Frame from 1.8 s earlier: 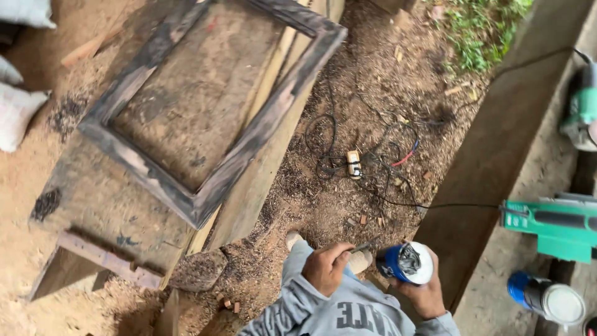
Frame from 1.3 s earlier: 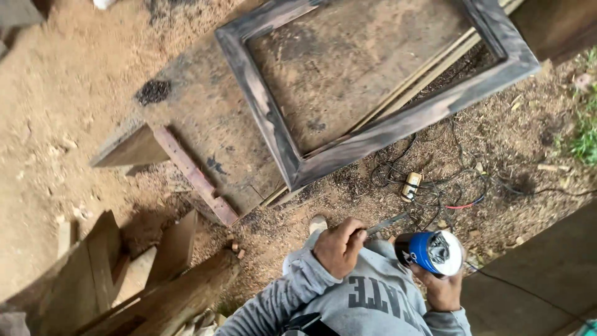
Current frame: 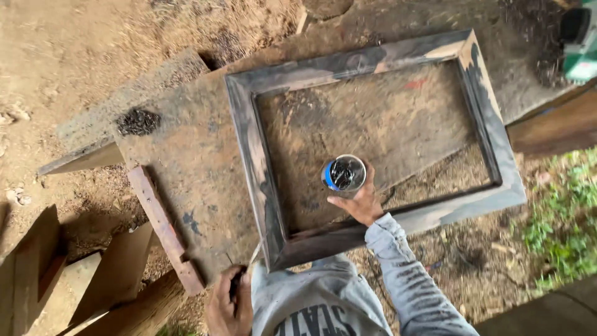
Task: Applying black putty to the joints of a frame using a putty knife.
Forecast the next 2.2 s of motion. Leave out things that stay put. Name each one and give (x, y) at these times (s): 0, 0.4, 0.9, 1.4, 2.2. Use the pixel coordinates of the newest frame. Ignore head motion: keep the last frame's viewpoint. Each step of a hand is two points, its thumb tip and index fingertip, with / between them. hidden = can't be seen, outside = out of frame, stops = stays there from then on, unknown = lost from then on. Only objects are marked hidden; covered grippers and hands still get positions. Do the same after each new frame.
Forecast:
long metal putty knife: (248, 268) (254, 243) (300, 235) (273, 244) (281, 241)
left hand: (242, 276)/(238, 269) (251, 250)/(246, 243) (304, 244)/(295, 237) (276, 252)/(267, 249) (285, 247)/(277, 248)
right hand: (330, 198)/(357, 158) (335, 191)/(362, 161) (333, 191)/(348, 160) (454, 189)/(503, 179) (473, 197)/(453, 196)

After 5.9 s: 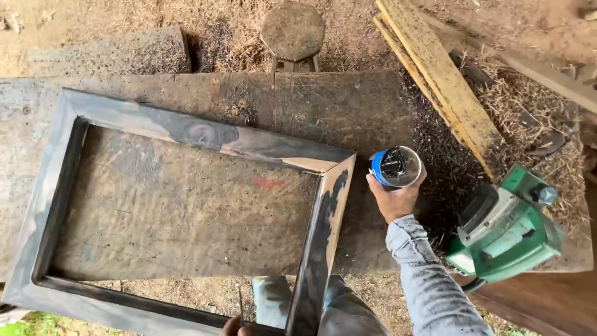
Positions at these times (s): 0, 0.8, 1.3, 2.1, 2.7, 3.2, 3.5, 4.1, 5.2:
blue can of black putty: (396, 167) (382, 174) stops
long metal putty knife: (242, 317) (327, 195) (342, 196) (305, 215) (306, 217) (307, 217) (311, 214) (315, 211) (310, 205)
dark wooden frame: (182, 219) (200, 216) stops
left hand: (244, 319)/(243, 313) (353, 193)/(360, 177) (375, 193)/(377, 175) (315, 208)/(319, 186) (318, 214)/(324, 184) (321, 212)/(327, 181) (324, 210)/(329, 178) (324, 204)/(332, 175) (320, 199)/(329, 168)
right hand: (370, 177)/(413, 156) (369, 172)/(403, 146) (368, 171)/(407, 146) (366, 173)/(402, 148) stops

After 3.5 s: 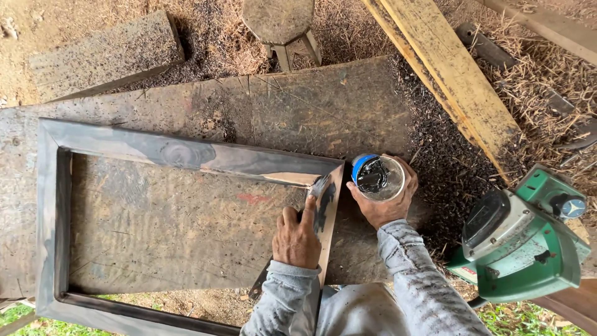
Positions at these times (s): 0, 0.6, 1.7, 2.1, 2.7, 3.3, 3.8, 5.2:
blue can of black putty: (378, 176) (378, 177) (377, 177) (378, 176) (384, 173) (386, 172) stops
long metal putty knife: (291, 235) (296, 231) (286, 230) (282, 235) (284, 229) (297, 215) (297, 213) (281, 239)
left hand: (306, 228)/(309, 195) (306, 222)/(313, 191) (299, 221)/(306, 188) (299, 225)/(307, 195) (301, 215)/(309, 187) (321, 201)/(328, 172) (321, 202)/(329, 171) (296, 231)/(302, 202)
right hand: (352, 186)/(387, 158) (351, 187)/(386, 158) (351, 186)/(386, 158) (352, 186)/(386, 159) (357, 180)/(399, 158) (357, 179)/(407, 158) (359, 179)/(408, 158) (357, 181)/(405, 163)

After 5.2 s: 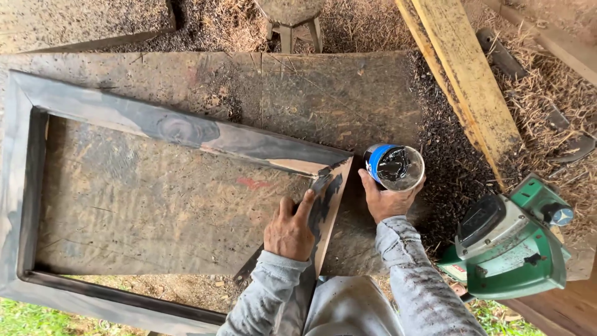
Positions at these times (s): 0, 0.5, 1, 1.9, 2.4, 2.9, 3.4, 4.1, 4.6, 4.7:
long metal putty knife: (285, 227) (283, 227) (285, 227) (274, 139) (259, 141) (261, 181) (270, 221) (316, 200) (302, 210) (304, 217)
left hand: (299, 220)/(309, 191) (297, 217)/(304, 190) (304, 218)/(313, 188) (304, 157)/(322, 151) (290, 169)/(307, 161) (272, 182)/(294, 175) (296, 208)/(304, 192) (326, 203)/(340, 184) (319, 203)/(321, 180) (320, 210)/(320, 185)
right hand: (361, 175)/(411, 160) (361, 174)/(410, 160) (362, 175)/(414, 161) (362, 175)/(407, 158) (362, 176)/(414, 161) (362, 174)/(413, 160) (360, 179)/(404, 159) (363, 181)/(399, 156) stops

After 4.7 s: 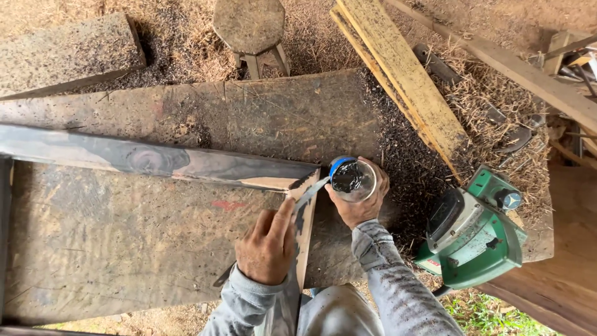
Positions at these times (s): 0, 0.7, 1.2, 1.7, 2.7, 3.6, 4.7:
blue can of black putty: (352, 178) (352, 176) (349, 179) (340, 183) (348, 178) stops
long metal putty knife: (273, 230) (277, 224) (267, 244) (265, 251) (250, 250) (271, 237) (324, 254)
left hand: (289, 221)/(286, 197) (275, 220)/(299, 214) (287, 237)/(286, 210) (291, 233)/(286, 218) (251, 250)/(253, 236) (263, 245)/(268, 228) (312, 229)/(299, 212)

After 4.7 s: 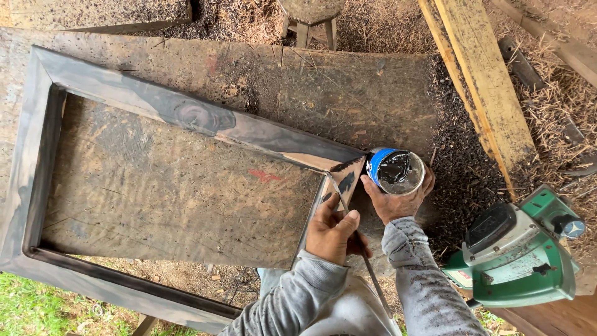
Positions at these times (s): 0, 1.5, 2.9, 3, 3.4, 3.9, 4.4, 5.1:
long metal putty knife: (359, 241) (268, 192) (251, 183) (252, 175) (273, 217) (286, 225) (275, 215) (254, 174)
left hand: (353, 214)/(338, 194) (285, 185)/(280, 183) (278, 184)/(285, 178) (280, 181)/(288, 172) (289, 205)/(292, 191) (300, 212)/(303, 193) (292, 204)/(295, 191) (292, 179)/(294, 168)

